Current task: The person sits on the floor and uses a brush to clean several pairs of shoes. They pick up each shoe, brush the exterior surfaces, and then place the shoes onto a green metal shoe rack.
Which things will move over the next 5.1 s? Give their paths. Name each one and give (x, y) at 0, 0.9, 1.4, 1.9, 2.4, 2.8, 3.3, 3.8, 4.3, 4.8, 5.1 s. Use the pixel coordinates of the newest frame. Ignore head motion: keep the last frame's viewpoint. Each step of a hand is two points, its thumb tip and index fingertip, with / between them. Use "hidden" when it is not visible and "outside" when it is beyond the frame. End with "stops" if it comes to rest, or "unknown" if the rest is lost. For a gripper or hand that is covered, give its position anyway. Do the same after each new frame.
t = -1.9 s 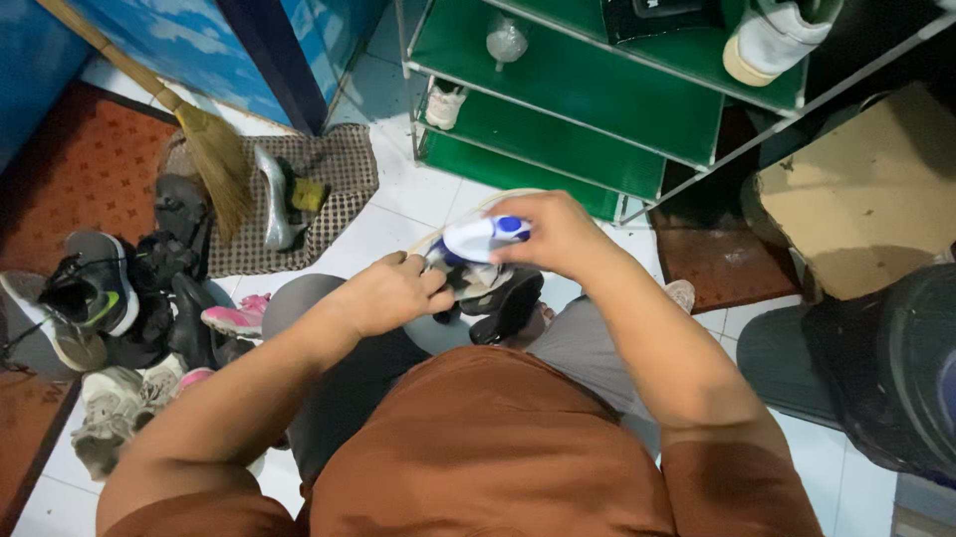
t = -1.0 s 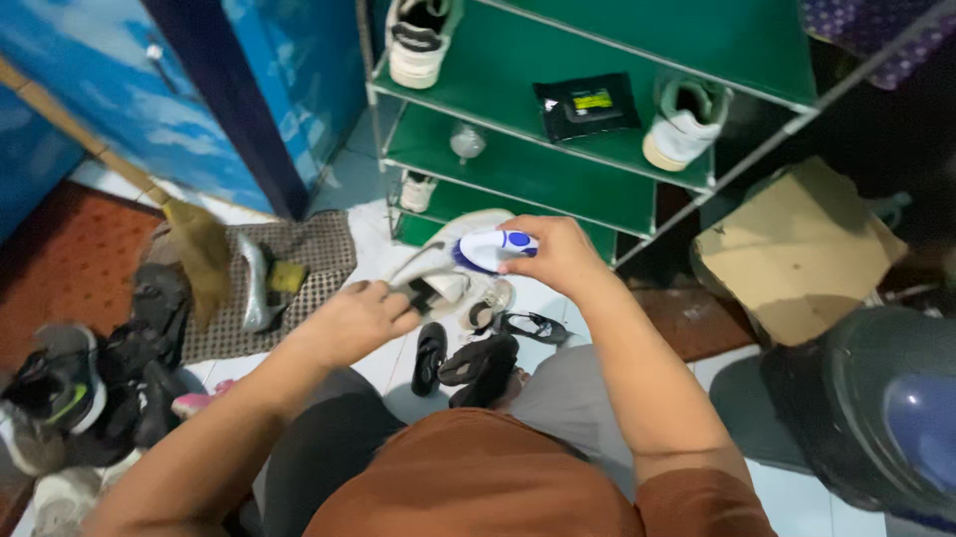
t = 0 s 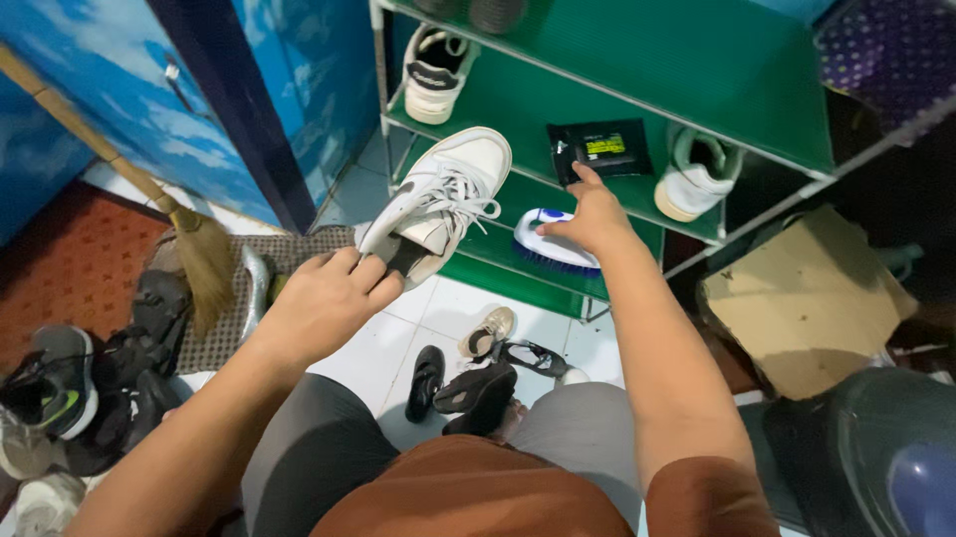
white and blue scrub brush: (556, 242) (523, 231) (617, 282) (599, 307) (602, 308) (536, 308) (451, 302) (339, 297) (327, 290) (364, 273) (418, 269)
white lace-up sneaker: (438, 204) (453, 160) (614, 163) (622, 150) stops
black pack of wipes: (600, 151) (487, 111) stops
pink child's sneaker: (201, 415) (201, 415) (201, 415) (201, 415) (201, 415) (201, 415) (201, 415) (201, 415) (216, 411) (184, 355) (229, 267)
left hand: (370, 298)/(388, 280) (392, 271)/(416, 250) (569, 226)/(606, 186) (610, 185)/(630, 160) (578, 224)/(626, 160) (378, 269)/(402, 201) (202, 365)/(172, 305) (272, 411)/(253, 387) (291, 421)/(280, 398) (255, 363)/(252, 350) (258, 336)/(249, 303)
right hand: (541, 237)/(570, 187) (521, 236)/(536, 196) (611, 279)/(642, 244) (596, 304)/(619, 271) (597, 303)/(624, 271) (533, 305)/(557, 278) (461, 309)/(461, 274) (362, 308)/(345, 266) (349, 300)/(330, 260) (380, 292)/(375, 256) (429, 289)/(439, 256)

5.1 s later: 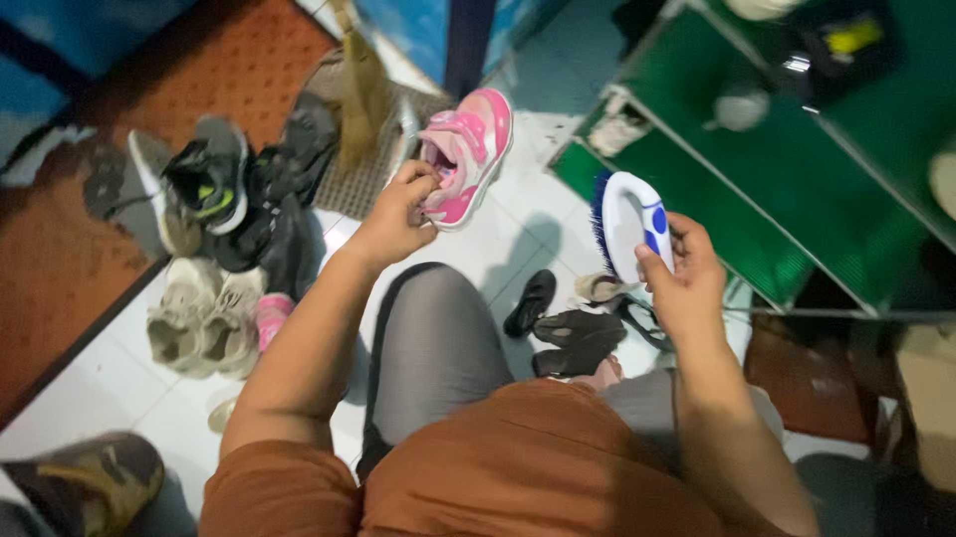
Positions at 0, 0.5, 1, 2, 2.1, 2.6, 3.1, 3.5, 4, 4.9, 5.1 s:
white and blue scrub brush: (630, 224) (707, 242) (717, 266) (741, 245) (697, 235) (691, 257) (696, 279) (701, 277) (631, 295) (635, 321) (625, 330)
pink child's sneaker: (465, 155) (637, 275) (668, 312) (645, 299) (642, 280) (643, 278) (619, 255) (590, 242) (571, 232) (665, 218) (697, 224)
left hand: (436, 228)/(441, 192) (542, 329)/(553, 288) (549, 330)/(571, 320) (553, 317)/(565, 306) (550, 308)/(557, 300) (573, 307)/(576, 291) (565, 270)/(567, 252) (559, 225)/(565, 224) (548, 215)/(547, 222) (615, 264)/(634, 248) (653, 247)/(671, 239)
right hand: (637, 251)/(660, 218) (688, 283)/(728, 243) (704, 301)/(735, 269) (743, 265)/(745, 244) (705, 279)/(719, 243) (700, 294)/(720, 262) (687, 304)/(714, 273) (684, 292)/(726, 257) (637, 335)/(648, 300) (633, 344)/(648, 326) (626, 350)/(638, 333)

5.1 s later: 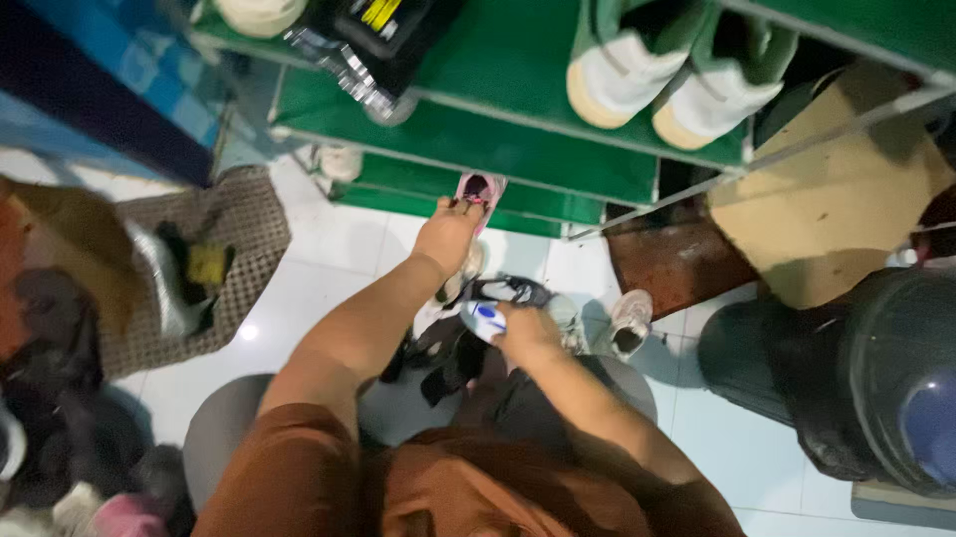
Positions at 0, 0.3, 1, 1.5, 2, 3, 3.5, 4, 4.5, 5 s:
white and blue scrub brush: (484, 319) (488, 327) (495, 307) (434, 297) (430, 286) (514, 323) (521, 312) (480, 306) (440, 342) (513, 272)
pink child's sneaker: (478, 195) (486, 193) (504, 188) stops
small beige sneaker: (469, 265) (469, 265) (469, 265) (469, 265) (469, 265) (451, 276) (425, 273) (399, 269) (399, 324) (427, 327)
left hand: (463, 230)/(475, 212) (497, 207)/(508, 193) (470, 233)/(484, 183) (354, 331)/(335, 270) (388, 393)/(366, 339) (430, 329)/(441, 293) (420, 289)/(426, 272) (369, 335)/(365, 297) (369, 416)/(373, 400) (371, 399)/(378, 388)
right hand: (493, 339)/(498, 314) (506, 341)/(507, 323) (504, 334)/(512, 301) (445, 320)/(447, 284) (446, 314)/(445, 285) (516, 349)/(525, 327) (521, 335)/(533, 312) (470, 336)/(490, 297) (466, 362)/(470, 310) (506, 312)/(526, 252)

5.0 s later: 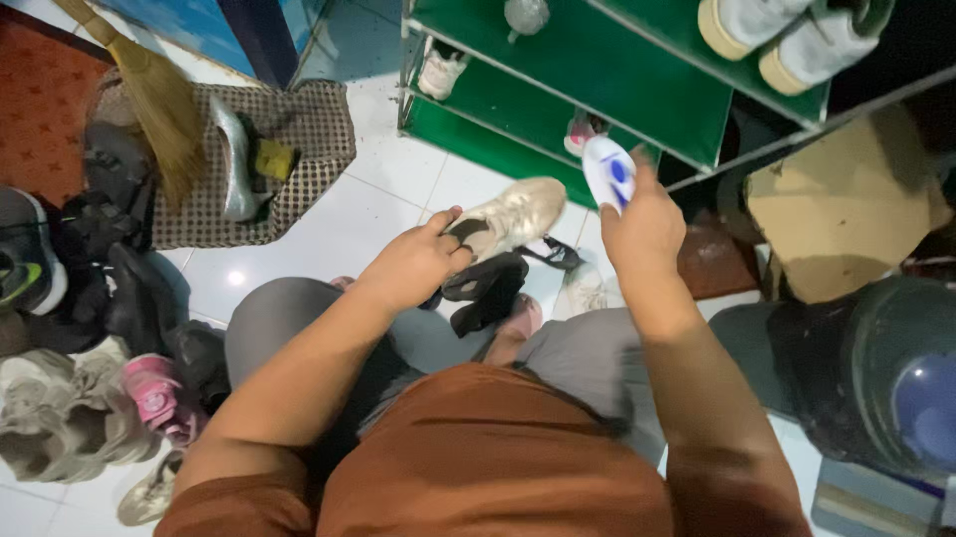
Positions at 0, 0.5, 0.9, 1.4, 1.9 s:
white and blue scrub brush: (609, 175) (559, 157) (565, 161) stops
small beige sneaker: (505, 221) (499, 234) (487, 213) (480, 204) (482, 206)
left hand: (450, 264)/(458, 257) (455, 265)/(457, 256) (468, 231)/(469, 211) (494, 248)/(487, 229) (493, 252)/(475, 243)
right hand: (591, 212)/(628, 157) (532, 251)/(523, 201) (521, 248)/(526, 198) stops

